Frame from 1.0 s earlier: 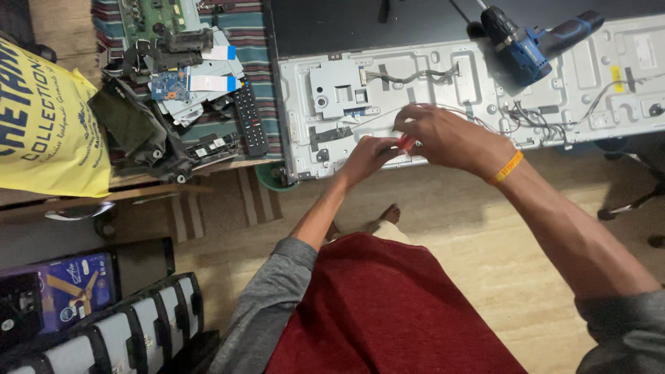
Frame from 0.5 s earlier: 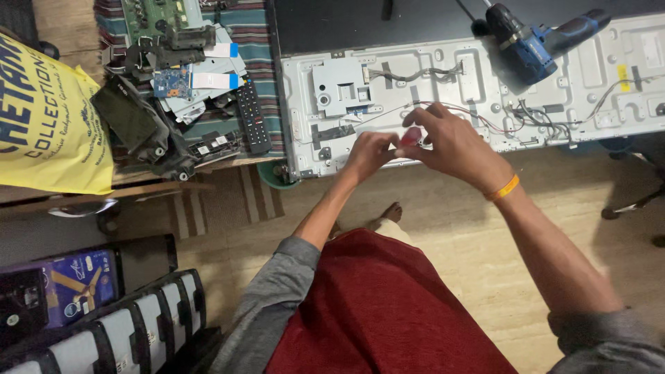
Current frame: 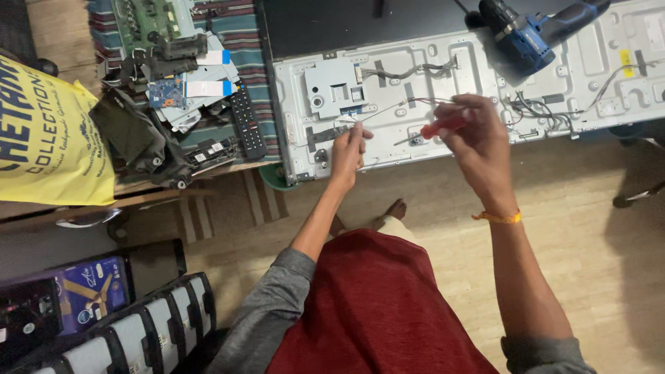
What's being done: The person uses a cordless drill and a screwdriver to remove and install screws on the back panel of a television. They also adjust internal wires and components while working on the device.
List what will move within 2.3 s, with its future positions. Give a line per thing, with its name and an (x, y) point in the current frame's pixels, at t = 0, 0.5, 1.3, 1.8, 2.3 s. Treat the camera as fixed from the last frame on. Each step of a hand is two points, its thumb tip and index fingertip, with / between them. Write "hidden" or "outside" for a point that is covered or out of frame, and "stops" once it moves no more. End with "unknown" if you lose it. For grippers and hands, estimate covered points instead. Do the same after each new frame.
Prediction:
red-handled screwdriver: (436, 129) (589, 125) (640, 108) (636, 106) (606, 119)
left hand: (362, 125)/(373, 139) (408, 120)/(407, 148) (456, 133)/(465, 159) (478, 134)/(481, 159) (501, 122)/(500, 142)
right hand: (442, 133)/(455, 101) (621, 121)/outside (631, 105)/outside (626, 105)/outside (607, 110)/(625, 113)

